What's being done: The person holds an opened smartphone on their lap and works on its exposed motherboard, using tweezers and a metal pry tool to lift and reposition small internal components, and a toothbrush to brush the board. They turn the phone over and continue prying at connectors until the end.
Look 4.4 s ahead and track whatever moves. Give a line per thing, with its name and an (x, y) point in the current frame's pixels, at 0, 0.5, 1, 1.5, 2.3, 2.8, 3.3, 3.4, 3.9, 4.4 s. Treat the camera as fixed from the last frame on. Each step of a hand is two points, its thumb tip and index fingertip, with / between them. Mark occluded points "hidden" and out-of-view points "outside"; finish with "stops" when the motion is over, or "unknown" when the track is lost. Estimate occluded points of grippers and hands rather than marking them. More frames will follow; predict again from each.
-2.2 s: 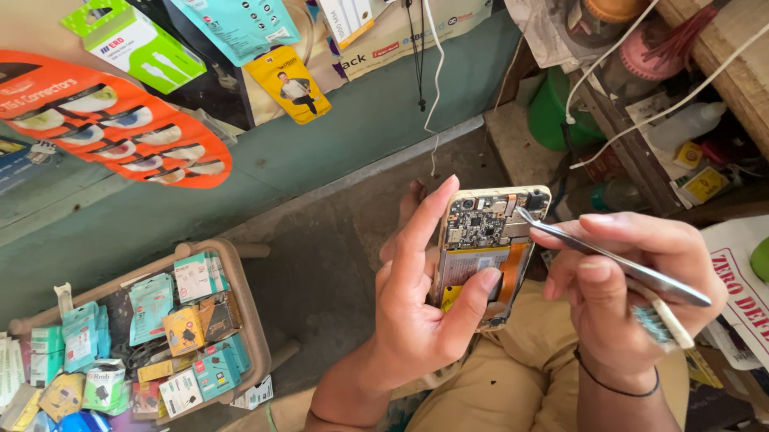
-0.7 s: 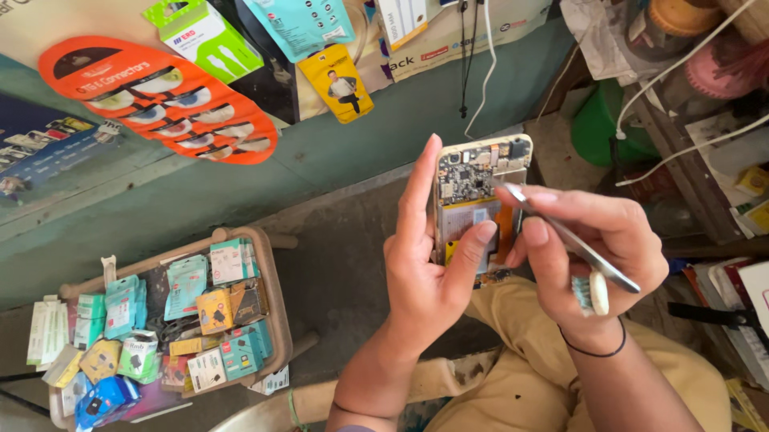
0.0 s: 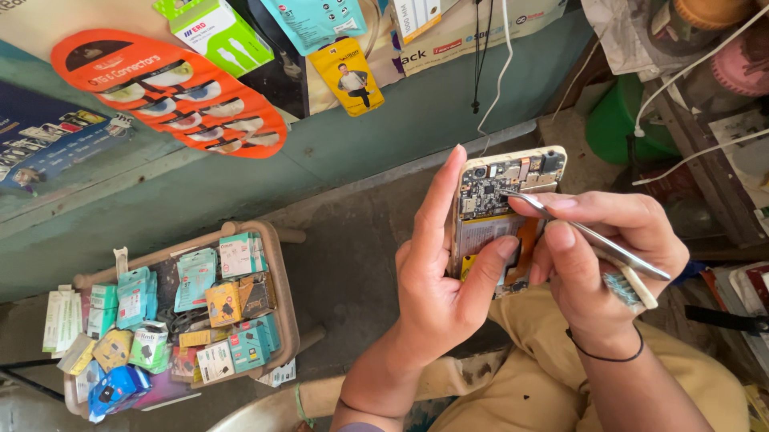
opened smartphone: (505, 218) (508, 223) (505, 234) (506, 237) (506, 236) (508, 235) (508, 236) (507, 236) stops
metal tweezers: (589, 234) (596, 240) (594, 244) (595, 253) (593, 248) (594, 251) (599, 250) (609, 247) stops
white toothbrush with blue bristles: (627, 282) (639, 288) (645, 286) (644, 300) (643, 298) (645, 299) (650, 300) (664, 296) stops
left hand: (507, 239)/(452, 163) (510, 245)/(453, 167) (508, 256)/(455, 185) (506, 258)/(455, 188) (507, 260)/(452, 185) stops
right hand: (562, 223)/(572, 209) (569, 230)/(579, 213) (584, 248)/(587, 225) (578, 257)/(586, 231) (576, 248)/(585, 226) (576, 250)/(585, 227) (585, 250)/(595, 228) (602, 249)/(609, 227) (597, 254)/(601, 230) (604, 249)/(612, 228)

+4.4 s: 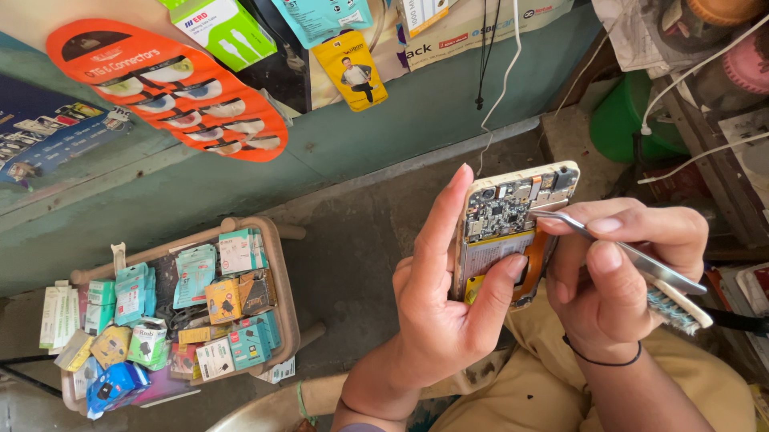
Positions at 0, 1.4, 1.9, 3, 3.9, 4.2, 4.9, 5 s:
metal tweezers: (620, 248) (614, 249) (611, 250) (598, 254) (600, 247) (618, 236) (608, 241) (605, 242)
white toothbrush with blue bristles: (673, 302) (660, 305) (654, 305) (680, 312) (668, 294) (694, 288) (681, 290) (678, 289)
right hand: (613, 248)/(621, 227) (605, 244)/(615, 227) (601, 248)/(612, 228) (576, 247)/(610, 235) (579, 238)/(612, 230) (610, 237)/(638, 221) (592, 240)/(626, 225) (591, 239)/(624, 225)

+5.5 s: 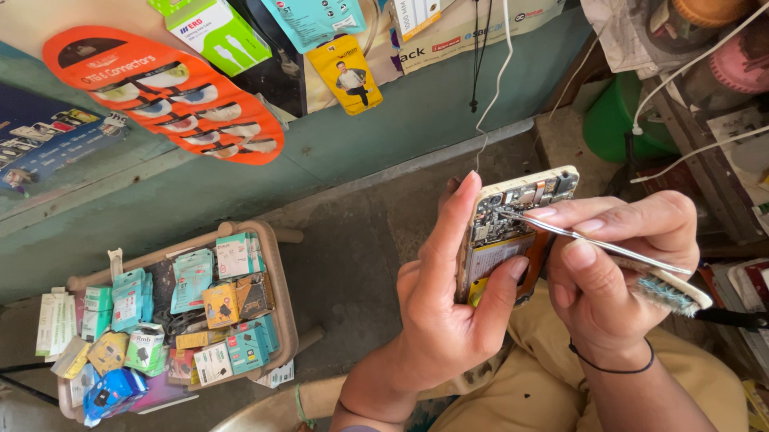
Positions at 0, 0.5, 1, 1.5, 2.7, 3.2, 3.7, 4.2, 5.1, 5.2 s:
metal tweezers: (596, 242) (604, 240) (608, 238) (613, 239) (606, 246) stops
white toothbrush with blue bristles: (667, 286) (677, 285) (683, 286) (685, 291) (681, 300) stops
right hand: (581, 242)/(613, 225) (589, 238)/(618, 222) (594, 234)/(626, 218) (599, 237)/(627, 221) (594, 238)/(626, 228) stops

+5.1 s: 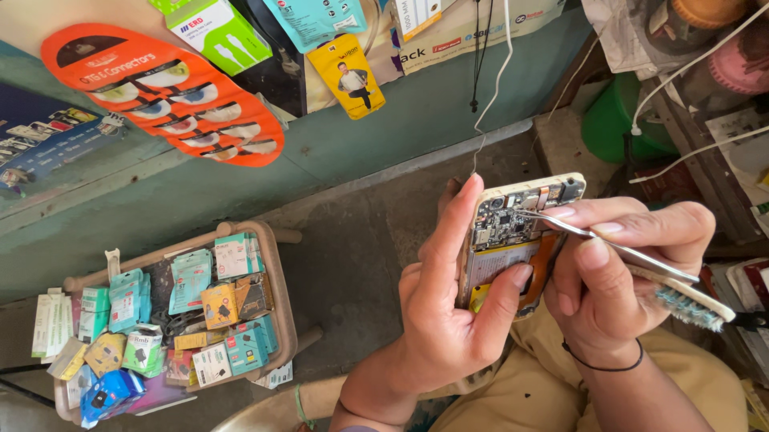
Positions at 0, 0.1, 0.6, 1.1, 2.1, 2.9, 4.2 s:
metal tweezers: (608, 244) (608, 246) (599, 250) (599, 251) (594, 268) (596, 275) (592, 275)
white toothbrush with blue bristles: (687, 300) (685, 300) (675, 300) (672, 300) (661, 322) (650, 334) (657, 331)
right hand: (596, 241)/(628, 228) (596, 241)/(628, 228) (583, 246)/(620, 231) (580, 248)/(618, 231) (570, 262)/(609, 242) (567, 266)/(609, 250) (565, 266)/(597, 250)

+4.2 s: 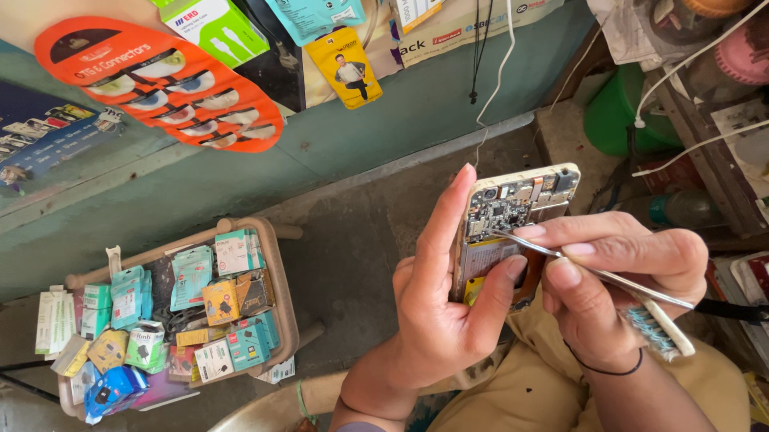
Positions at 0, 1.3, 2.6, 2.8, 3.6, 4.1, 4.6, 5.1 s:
opened smartphone: (509, 236) (507, 230) (503, 227) (503, 226) (501, 225) (499, 219) (468, 187) (472, 208)
metal tweezers: (594, 270) (559, 316) (554, 310) (554, 308) (553, 308) (547, 298) (505, 227) (509, 245)
white toothbrush with blue bristles: (660, 326) (566, 366) (558, 359) (559, 358) (557, 356) (552, 346) (502, 261) (509, 270)
left hand: (511, 259)/(458, 181) (509, 258)/(446, 180) (505, 253)/(445, 177) (507, 250)/(447, 175) (504, 253)/(446, 175) (499, 244)/(441, 167) (467, 190)/(436, 139) (471, 219)/(446, 174)
right hand: (566, 261)/(599, 245) (519, 276)/(555, 273) (510, 277)/(549, 269) (508, 276)/(547, 269) (510, 275)/(545, 267) (505, 267)/(542, 258) (475, 204)/(486, 199) (483, 223)/(497, 217)

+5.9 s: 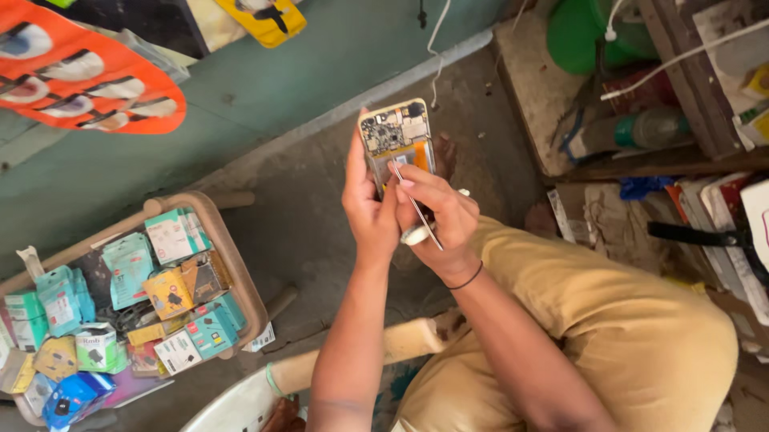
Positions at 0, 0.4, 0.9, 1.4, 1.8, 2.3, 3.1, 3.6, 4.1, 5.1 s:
opened smartphone: (399, 154) (419, 164) (447, 182) (465, 193) stops
metal tweezers: (416, 206) (457, 248) (481, 249) (491, 237) (498, 237) (491, 234) (492, 233) (493, 234) (486, 238) (490, 241)
white toothbrush with blue bristles: (419, 233) (461, 282) (505, 300) (530, 300) (533, 298) (526, 300) (530, 301) (530, 301) (522, 302) (521, 301)
left hand: (398, 166)/(362, 118) (421, 176)/(383, 122) (449, 193)/(415, 135) (454, 210)/(426, 152) (462, 205)/(428, 151) (463, 205)/(429, 145) (464, 203)/(430, 142) (465, 204)/(431, 143) (466, 205)/(432, 144) (464, 206)/(430, 150)
right hand: (396, 192)/(411, 182) (429, 231)/(444, 219) (461, 234)/(477, 225) (481, 235)/(492, 229) (499, 238)/(509, 231) (492, 238)/(503, 238) (492, 239)/(506, 237) (493, 239)/(503, 237) (491, 243)/(499, 240) (489, 236)/(501, 242)

